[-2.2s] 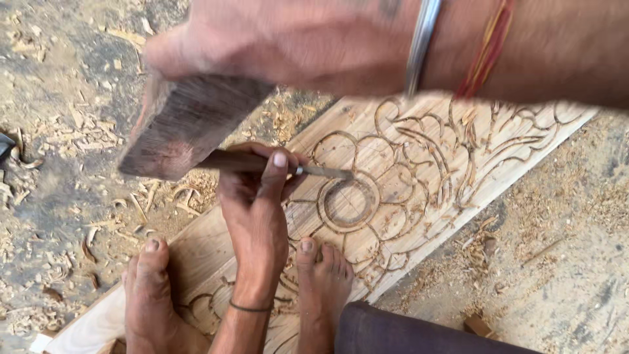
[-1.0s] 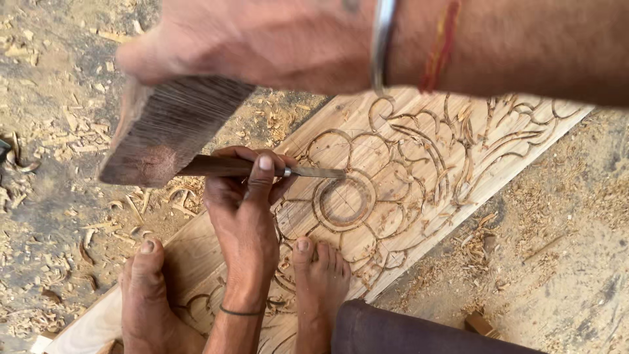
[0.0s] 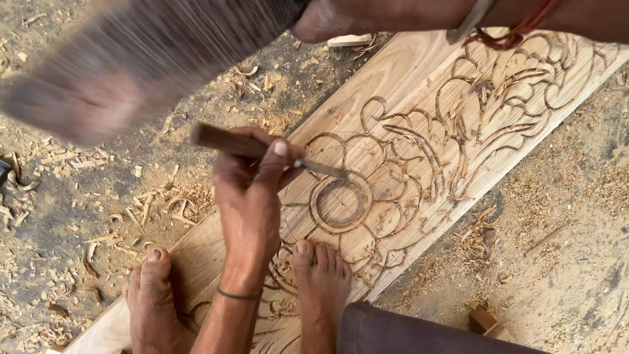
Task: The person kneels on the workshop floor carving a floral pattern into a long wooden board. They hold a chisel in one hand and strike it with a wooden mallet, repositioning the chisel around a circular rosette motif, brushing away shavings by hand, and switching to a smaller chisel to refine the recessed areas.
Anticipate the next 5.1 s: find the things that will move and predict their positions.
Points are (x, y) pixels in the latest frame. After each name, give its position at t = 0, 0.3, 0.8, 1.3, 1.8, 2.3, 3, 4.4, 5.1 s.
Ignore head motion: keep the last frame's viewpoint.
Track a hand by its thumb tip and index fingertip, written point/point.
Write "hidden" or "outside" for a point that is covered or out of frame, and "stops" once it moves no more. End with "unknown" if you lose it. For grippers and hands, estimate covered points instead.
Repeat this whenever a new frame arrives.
wooden-handled chisel: (270, 153) (256, 162) (252, 167) (259, 167) (267, 157) (274, 149) (291, 133) (265, 153) (267, 152)
dark wooden mallet: (138, 64) (105, 62) (106, 105) (165, 116) (185, 97) (88, 41) (233, 45) (102, 67) (181, 87)
left hand: (278, 144)/(273, 142) (266, 150)/(260, 150) (266, 154)/(257, 153) (269, 155)/(259, 154) (276, 147)/(271, 145) (289, 138)/(284, 138) (300, 126)/(298, 124) (278, 143)/(271, 141) (276, 142)/(268, 138)

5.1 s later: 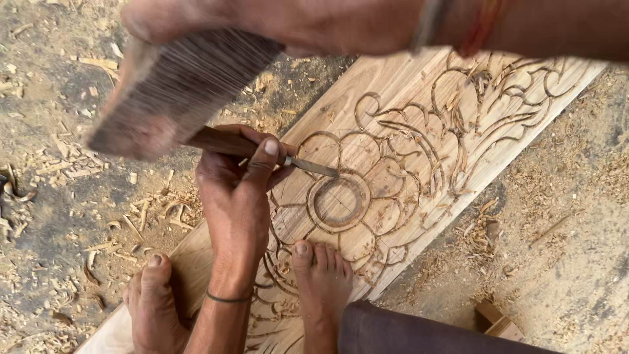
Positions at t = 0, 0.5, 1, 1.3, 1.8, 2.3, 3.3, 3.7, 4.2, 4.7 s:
wooden-handled chisel: (262, 153) (258, 151) (265, 145) (270, 140) (279, 129) (288, 122) (305, 105) (317, 107) (327, 104) (281, 117)
dark wooden mallet: (177, 90) (137, 68) (95, 49) (87, 37) (139, 29) (228, 36) (275, 11) (294, 1) outside outside
left hand: (271, 143)/(263, 139) (271, 142)/(263, 137) (278, 139)/(274, 136) (281, 134)/(277, 130) (293, 124)/(286, 118) (299, 117)/(293, 110) (316, 101)/(313, 96) (327, 98)/(323, 90) (329, 89)/(328, 83) (293, 107)/(284, 100)

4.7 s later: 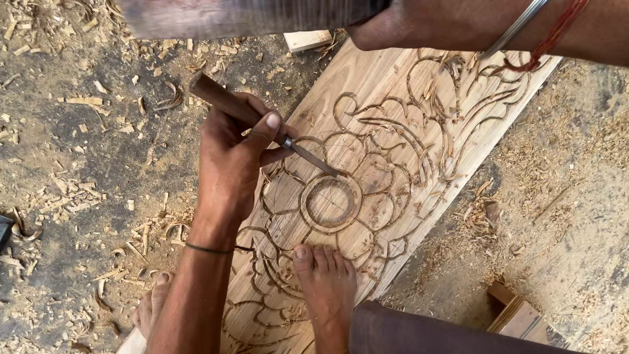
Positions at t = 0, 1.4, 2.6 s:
wooden-handled chisel: (265, 128) (286, 121) (289, 121)
dark wooden mallet: (246, 15) (126, 11) (185, 17)
left hand: (276, 116)/(267, 111) (293, 115)/(289, 112) (300, 115)/(294, 109)

